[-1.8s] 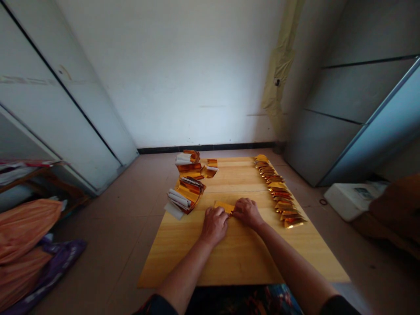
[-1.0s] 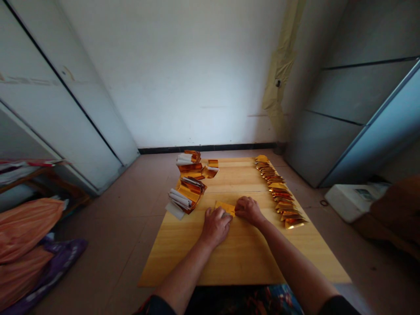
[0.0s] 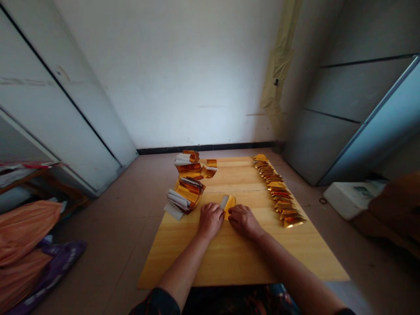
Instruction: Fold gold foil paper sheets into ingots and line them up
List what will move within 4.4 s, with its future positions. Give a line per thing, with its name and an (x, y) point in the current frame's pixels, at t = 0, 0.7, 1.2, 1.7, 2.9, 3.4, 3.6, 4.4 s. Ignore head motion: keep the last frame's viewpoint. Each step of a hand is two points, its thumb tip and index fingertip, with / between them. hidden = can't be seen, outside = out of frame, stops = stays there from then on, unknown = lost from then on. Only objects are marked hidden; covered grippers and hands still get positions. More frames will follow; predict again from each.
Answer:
left hand: (223, 214)/(225, 214) (223, 218)/(226, 216) (223, 218)/(226, 217) (220, 220)/(224, 221) (220, 224)/(226, 219) (222, 219)/(224, 220) (219, 213)/(219, 215) (219, 214)/(219, 216)
right hand: (230, 219)/(229, 223) (229, 219)/(226, 217) (229, 216)/(227, 216) (229, 211)/(230, 214) (232, 210)/(229, 212) (232, 209)/(229, 210) (231, 213)/(230, 214) (229, 215)/(230, 219)

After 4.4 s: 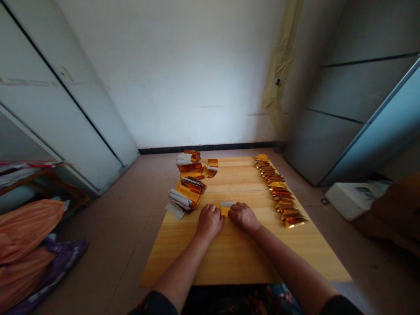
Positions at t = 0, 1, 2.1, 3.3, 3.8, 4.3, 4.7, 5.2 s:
left hand: (220, 214)/(220, 216) (221, 213)/(221, 215) (223, 219)/(227, 213) (225, 222)/(228, 212) (228, 220)/(226, 213) (223, 215)/(223, 214) stops
right hand: (230, 215)/(232, 219) (230, 212)/(231, 215) (234, 209)/(234, 210) (234, 207)/(234, 207) (235, 206)/(232, 207) (232, 223)/(230, 225) (231, 220)/(229, 219) (230, 216)/(226, 218)

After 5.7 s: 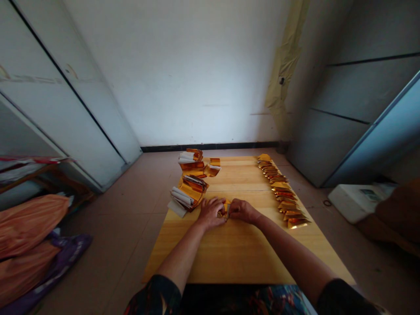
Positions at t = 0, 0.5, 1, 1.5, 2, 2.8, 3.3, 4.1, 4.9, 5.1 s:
left hand: (226, 219)/(224, 215) (226, 218)/(224, 215) (225, 218)/(224, 215) (226, 218)/(225, 215) (227, 219)/(224, 216) (229, 219)/(229, 203) (228, 216)/(229, 204) (224, 217)/(227, 207) (222, 207)/(223, 207) (224, 207)/(225, 207)
right hand: (230, 216)/(229, 216) (231, 213)/(229, 213) (228, 212)/(229, 213) (227, 214)/(230, 213) (235, 213)/(234, 211) (230, 214)/(228, 208) (231, 213)/(229, 207) (224, 224)/(228, 222) (233, 216)/(235, 211) (235, 211)/(236, 211)

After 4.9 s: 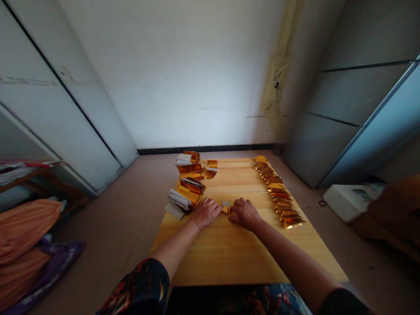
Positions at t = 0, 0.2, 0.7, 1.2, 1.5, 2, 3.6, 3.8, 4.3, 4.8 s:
right hand: (230, 218)/(232, 213) (231, 212)/(233, 213) (234, 209)/(234, 212) (236, 208)/(235, 210) (237, 209)/(236, 210) (237, 207)/(236, 210) (238, 206)/(237, 203) (235, 205)/(233, 204) (228, 208)/(232, 204) unknown

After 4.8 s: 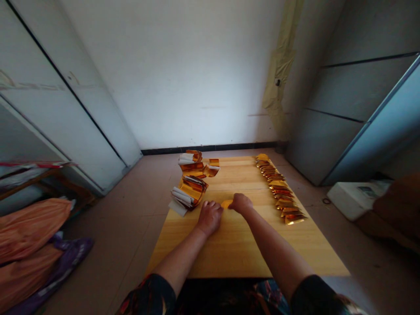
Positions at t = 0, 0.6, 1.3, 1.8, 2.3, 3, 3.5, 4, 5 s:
left hand: (221, 212)/(223, 213) (224, 206)/(226, 208) (234, 211)/(235, 207) (233, 212)/(235, 205) (234, 211)/(235, 207) (232, 218)/(236, 208) (232, 219)/(235, 208) (232, 219)/(235, 208) (225, 206)/(227, 199)

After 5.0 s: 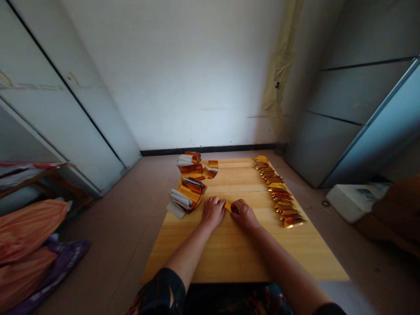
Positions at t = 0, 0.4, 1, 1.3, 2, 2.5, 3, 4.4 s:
left hand: (224, 208)/(226, 202) (225, 209)/(226, 205) (226, 209)/(225, 209) (225, 210)/(223, 210) (221, 207)/(222, 209) (220, 209)/(223, 209) (221, 210)/(224, 207) (220, 208)/(224, 206)
right hand: (234, 213)/(232, 211) (232, 212)/(230, 211) (232, 209)/(232, 213) (232, 210)/(233, 214) (236, 210)/(236, 212) (239, 208)/(236, 210) (238, 209)/(237, 211) (239, 206)/(238, 208)

